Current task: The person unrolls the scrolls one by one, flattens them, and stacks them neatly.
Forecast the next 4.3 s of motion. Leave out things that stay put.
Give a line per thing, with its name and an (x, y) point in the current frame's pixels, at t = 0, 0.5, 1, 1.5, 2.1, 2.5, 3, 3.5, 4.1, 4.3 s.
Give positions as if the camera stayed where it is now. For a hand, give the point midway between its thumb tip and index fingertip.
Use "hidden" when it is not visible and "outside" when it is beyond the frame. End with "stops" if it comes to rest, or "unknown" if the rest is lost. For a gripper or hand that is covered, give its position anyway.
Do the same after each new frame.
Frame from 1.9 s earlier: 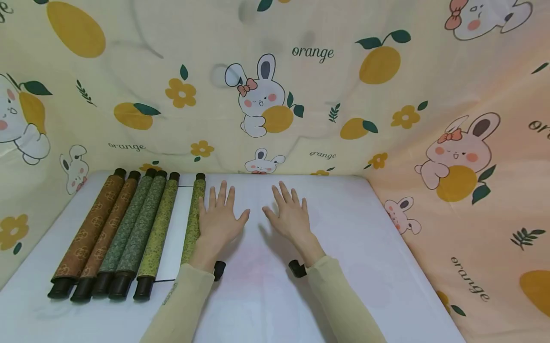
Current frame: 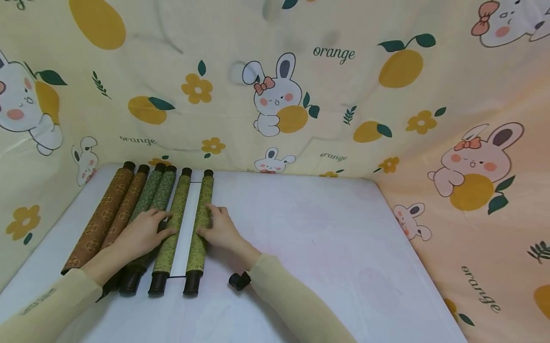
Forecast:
yellow-green patterned scroll: (187, 228) (190, 227) (200, 230) (235, 227) (265, 238) stops
left hand: (179, 223) (191, 226) (202, 230) (236, 227) (267, 238) (269, 243) (269, 244) (267, 244) (263, 244) (261, 243)
right hand: (207, 215) (203, 215) (213, 217) (246, 216) (275, 227) (276, 233) (275, 235) (279, 236) (283, 234) (284, 237)

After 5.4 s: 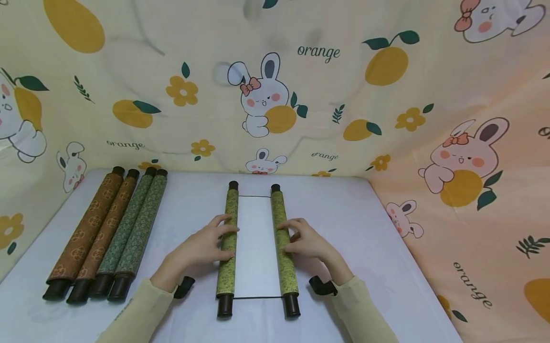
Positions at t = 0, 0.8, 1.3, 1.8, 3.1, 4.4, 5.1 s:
left hand: (241, 242) (232, 240) (224, 235) (221, 239) (205, 247) (193, 252) (178, 253)
right hand: (285, 238) (293, 235) (301, 232) (302, 236) (317, 242) (328, 247) (341, 244)

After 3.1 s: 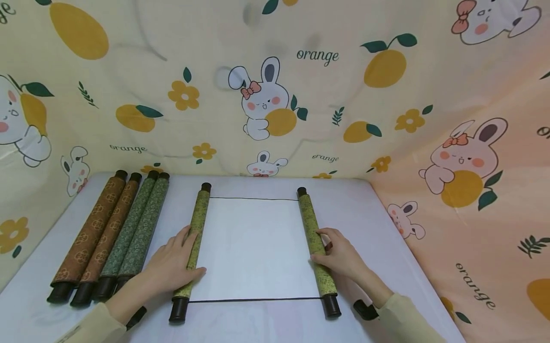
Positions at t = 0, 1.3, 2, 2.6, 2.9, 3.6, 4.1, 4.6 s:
left hand: (207, 249) (195, 254) (180, 255) (174, 254) (176, 258) (177, 261) stops
right hand: (318, 243) (329, 248) (342, 246) (343, 253) (347, 251) (353, 247) stops

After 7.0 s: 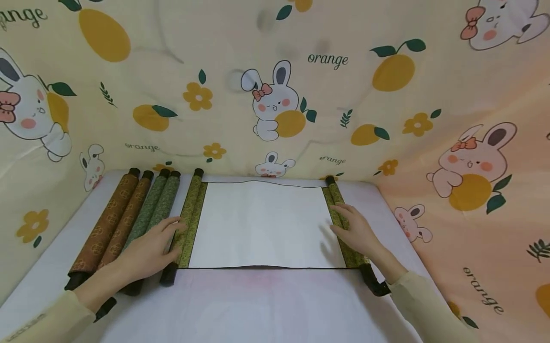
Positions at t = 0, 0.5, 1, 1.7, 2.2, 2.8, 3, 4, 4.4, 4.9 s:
dark teal-green patterned scroll: (150, 225) (150, 225) (150, 225) (149, 226) (150, 226) (149, 227) (148, 227) (164, 212) (206, 204) (256, 203)
left hand: (188, 235) (156, 209) (141, 219) (144, 222) (146, 222) (150, 220) (149, 220) (163, 212) (208, 209) (254, 212)
right hand: (334, 216) (263, 203) (197, 209) (167, 215) (160, 220) (156, 220) (156, 220) (175, 212) (218, 204) (270, 209)

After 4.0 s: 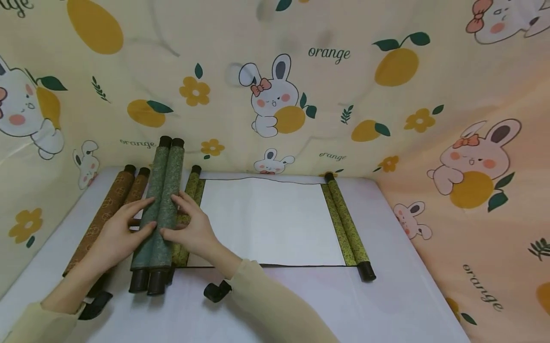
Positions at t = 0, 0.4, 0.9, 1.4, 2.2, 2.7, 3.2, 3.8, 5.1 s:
dark teal-green patterned scroll: (161, 212) (205, 203) (256, 202) (265, 204) (268, 209) (264, 206) (265, 208) (266, 205) (263, 210)
left hand: (160, 211) (205, 208) (253, 211) (260, 215) (263, 220) (254, 211) (253, 208) (250, 207) (242, 210)
right hand: (172, 211) (216, 203) (269, 208) (285, 209) (279, 211) (283, 209) (287, 207) (291, 205) (297, 202)

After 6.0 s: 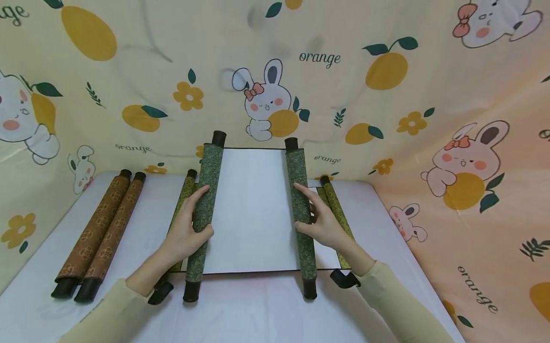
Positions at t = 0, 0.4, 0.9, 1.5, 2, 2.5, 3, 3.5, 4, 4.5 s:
dark teal-green patterned scroll: (253, 210) (251, 215) (252, 217) (252, 214) (251, 217) (251, 217) (253, 219) stops
left hand: (215, 205) (212, 207) (214, 209) (202, 207) (199, 206) (201, 208) (202, 210) (197, 211) (191, 212) (192, 214)
right hand: (301, 203) (299, 206) (299, 207) (309, 205) (308, 206) (318, 202) (316, 204) (325, 200) (329, 200) (331, 200)

